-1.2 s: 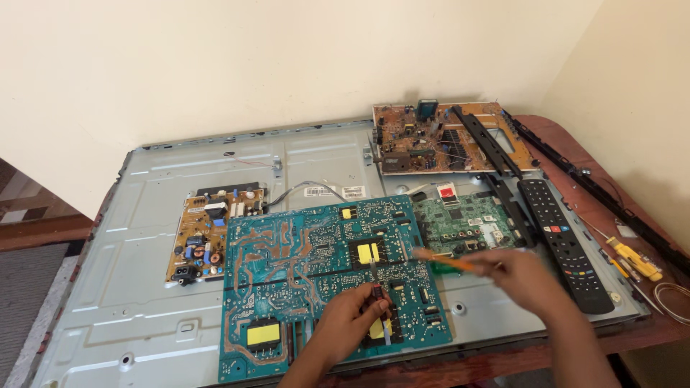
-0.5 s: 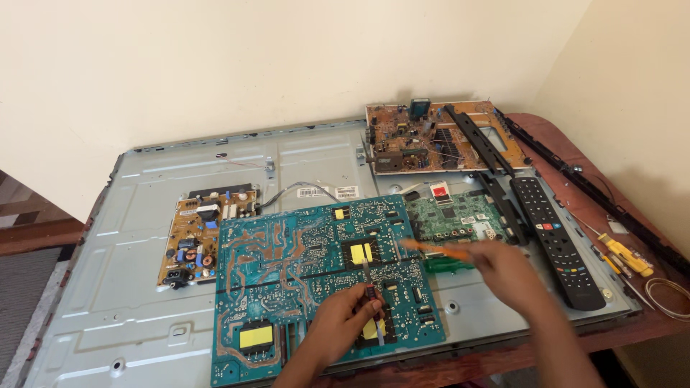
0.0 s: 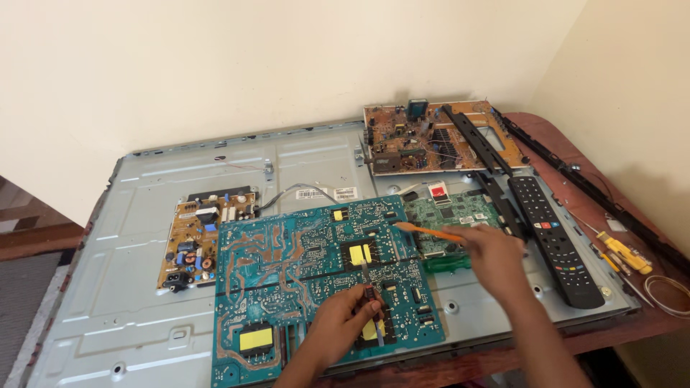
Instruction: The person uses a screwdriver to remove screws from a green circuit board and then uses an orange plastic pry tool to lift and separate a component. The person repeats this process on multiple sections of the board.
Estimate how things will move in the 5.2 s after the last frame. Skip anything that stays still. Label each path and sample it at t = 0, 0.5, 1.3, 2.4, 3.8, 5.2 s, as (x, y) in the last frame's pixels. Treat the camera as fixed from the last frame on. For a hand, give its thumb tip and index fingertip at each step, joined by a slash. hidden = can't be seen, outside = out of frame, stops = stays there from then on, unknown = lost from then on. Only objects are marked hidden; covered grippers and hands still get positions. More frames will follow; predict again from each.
orange toothbrush: (447, 237) (449, 235) (442, 235) (467, 255) (491, 288) (491, 288)
red-handled screwdriver: (371, 296) (371, 297) (372, 296) (369, 297) (363, 281) (417, 225)
left hand: (378, 304)/(377, 307) (379, 304)/(376, 307) (378, 304)/(377, 307) (376, 304)/(376, 308) (359, 280)/(365, 269) (404, 352)/(403, 306)
right hand: (468, 244)/(447, 229) (467, 242)/(445, 231) (463, 246)/(440, 234) (477, 255)/(453, 246) (357, 307)/(359, 285) (407, 237)/(413, 226)

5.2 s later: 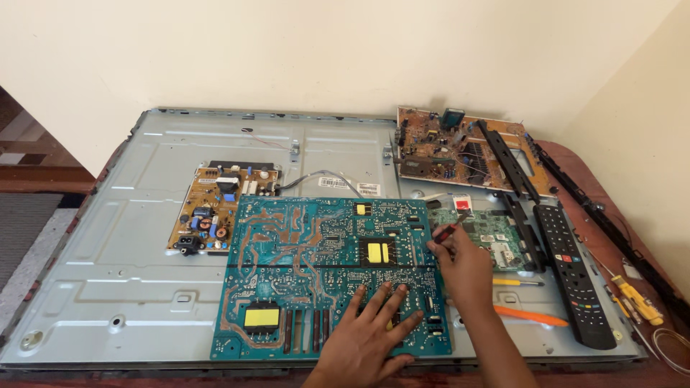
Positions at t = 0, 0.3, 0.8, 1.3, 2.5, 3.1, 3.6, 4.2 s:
red-handled screwdriver: (444, 234) (435, 228) (431, 228) (430, 227) (428, 224) (428, 221) (433, 226) (467, 223)
right hand: (432, 244)/(440, 234) (426, 238)/(432, 229) (421, 240)/(429, 228) (422, 241)/(429, 228) (421, 239)/(429, 226) (420, 233)/(427, 223) (426, 242)/(433, 230) (442, 229)/(449, 222)

